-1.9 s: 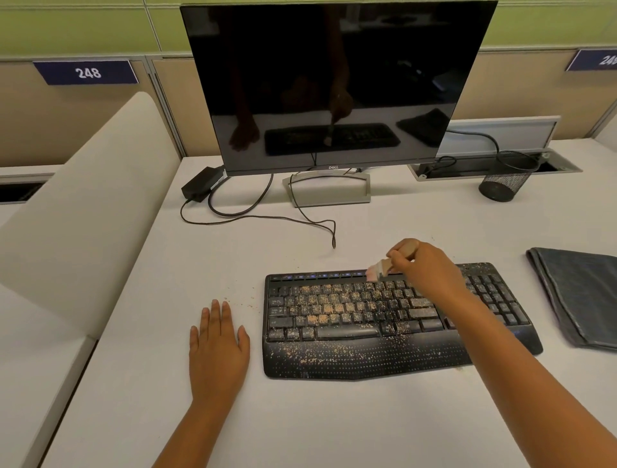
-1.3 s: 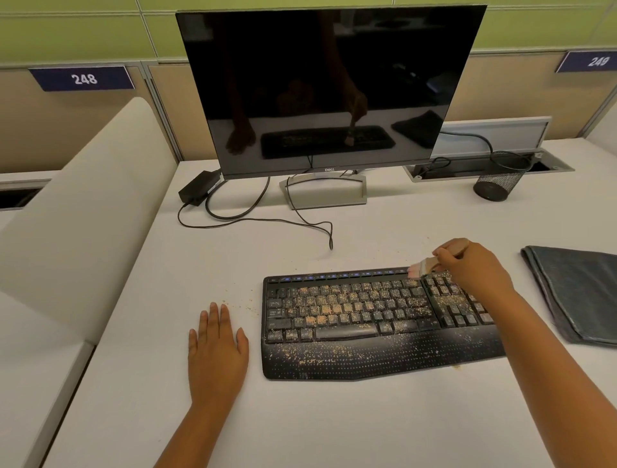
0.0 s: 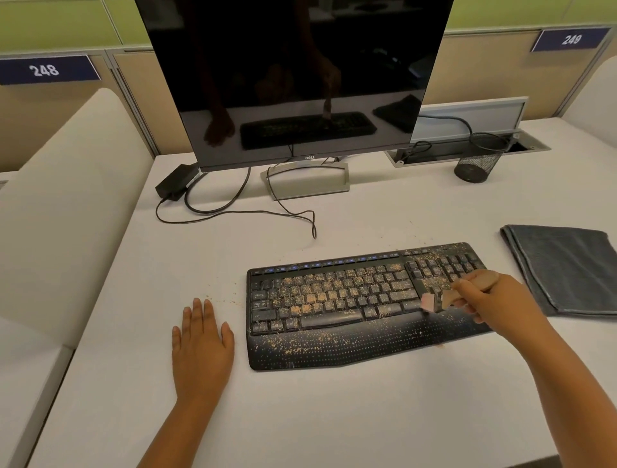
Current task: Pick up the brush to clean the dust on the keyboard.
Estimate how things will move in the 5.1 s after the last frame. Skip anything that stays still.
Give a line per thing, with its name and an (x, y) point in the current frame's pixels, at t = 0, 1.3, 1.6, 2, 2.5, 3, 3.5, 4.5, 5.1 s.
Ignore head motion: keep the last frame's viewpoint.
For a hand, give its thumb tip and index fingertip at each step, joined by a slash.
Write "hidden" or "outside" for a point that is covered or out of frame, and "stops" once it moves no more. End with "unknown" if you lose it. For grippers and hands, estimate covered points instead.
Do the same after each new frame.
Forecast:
small wooden-handled brush: (453, 295) (403, 294) (333, 272) (273, 283) (284, 274) (273, 270) (290, 257) (296, 261) (289, 259)
right hand: (457, 283)/(449, 297) (408, 292)/(403, 295) (341, 272)/(326, 273) (281, 281)/(269, 274) (292, 265)/(280, 269) (278, 258)/(282, 279) (290, 244)/(288, 257) (294, 244)/(296, 258) (278, 232)/(291, 252)

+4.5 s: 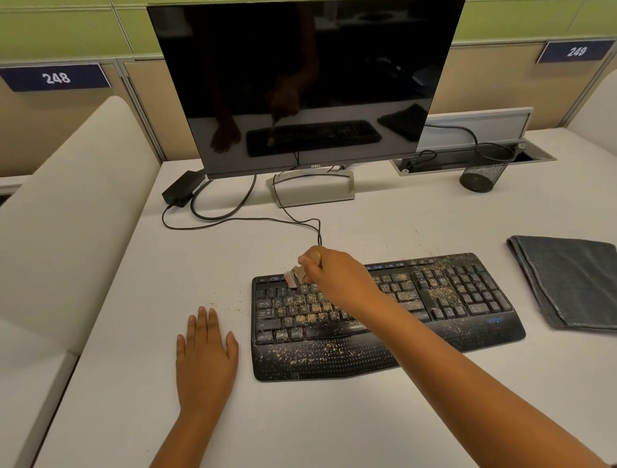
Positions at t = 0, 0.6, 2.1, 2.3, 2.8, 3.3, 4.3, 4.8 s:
small wooden-handled brush: (303, 270) (295, 268) (304, 267) (301, 259) (310, 264) (313, 263) (322, 259) (328, 263)
right hand: (300, 254)/(303, 267) (285, 241)/(298, 261) (293, 254)/(304, 270) (290, 250)/(302, 265) (300, 253)/(312, 270) (301, 252)/(316, 265) (308, 250)/(323, 267) (319, 249)/(330, 268)

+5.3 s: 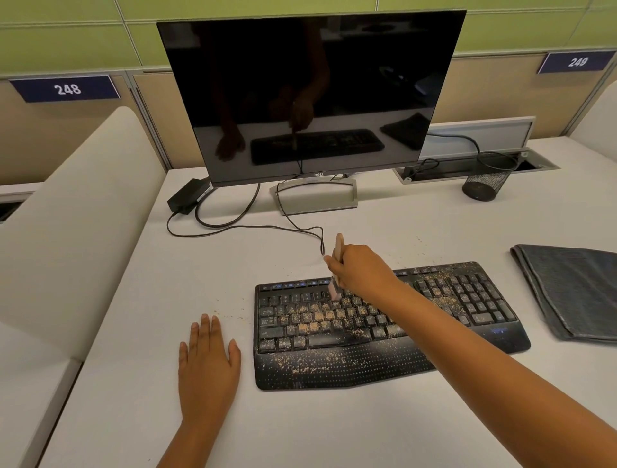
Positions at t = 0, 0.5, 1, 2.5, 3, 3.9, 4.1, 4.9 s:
small wooden-handled brush: (336, 269) (336, 265) (336, 267) (337, 267) (346, 269) (367, 271) (381, 264) (389, 273)
right hand: (324, 253)/(338, 273) (322, 251)/(339, 272) (323, 254)/(341, 271) (324, 258)/(338, 274) (326, 268)/(342, 276) (359, 270)/(368, 268) (372, 258)/(385, 258) (378, 269)/(388, 271)

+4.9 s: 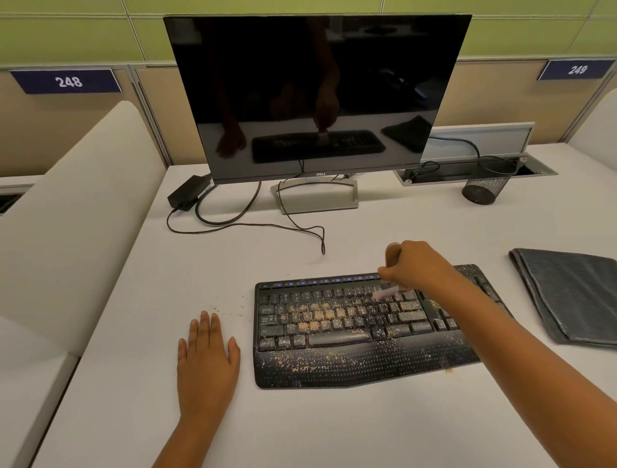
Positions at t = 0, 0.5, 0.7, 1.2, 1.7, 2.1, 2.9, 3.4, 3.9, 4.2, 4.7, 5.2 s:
small wooden-handled brush: (389, 274) (281, 279) (264, 282) (356, 275) (415, 272) (433, 282) (425, 275) (432, 267) (416, 268) (408, 274) (408, 275) (409, 266)
right hand: (379, 270)/(389, 272) (264, 270)/(277, 280) (252, 273)/(265, 286) (345, 271)/(352, 272) (408, 268)/(418, 273) (425, 272)/(437, 278) (417, 266)/(420, 275) (425, 257)/(428, 266) (406, 255)/(408, 268) (399, 272)/(394, 272) (405, 273)/(405, 280) (407, 264)/(408, 268)

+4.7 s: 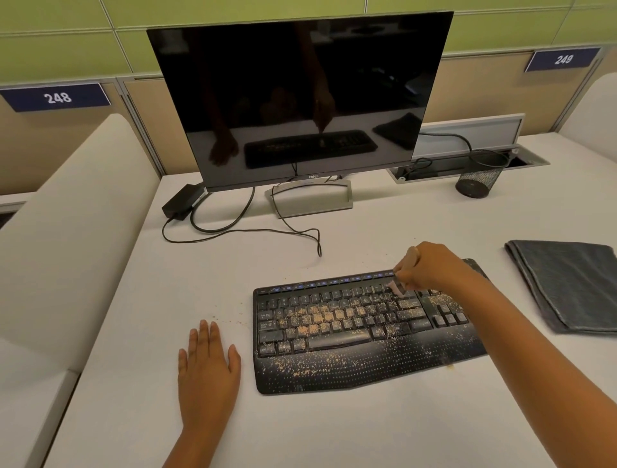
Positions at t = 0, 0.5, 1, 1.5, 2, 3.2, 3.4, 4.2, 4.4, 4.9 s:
small wooden-handled brush: (404, 273) (405, 264) (409, 267) (411, 278) (394, 272) (378, 266) (382, 272) (371, 283) (366, 266) (355, 272)
right hand: (401, 271)/(401, 278) (403, 262)/(404, 266) (408, 267)/(407, 270) (409, 276)/(409, 279) (391, 270)/(388, 278) (374, 264)/(375, 265) (376, 264)/(378, 265) (366, 281)/(367, 282) (362, 268)/(362, 266) (351, 273)/(350, 271)

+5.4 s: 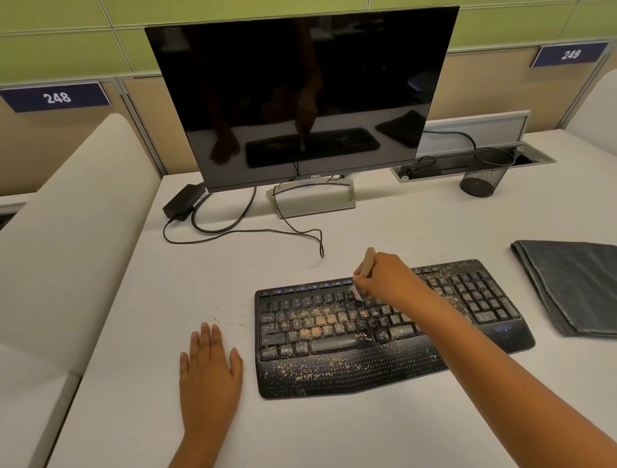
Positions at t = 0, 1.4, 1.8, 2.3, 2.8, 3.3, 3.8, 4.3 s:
small wooden-handled brush: (362, 275) (352, 280) (350, 272) (346, 275) (338, 281) (310, 287) (398, 269) (434, 274)
right hand: (357, 274)/(360, 276) (345, 284)/(342, 281) (351, 265)/(348, 265) (350, 271)/(344, 276) (337, 259)/(339, 280) (313, 274)/(308, 281) (400, 253)/(397, 263) (437, 251)/(436, 275)

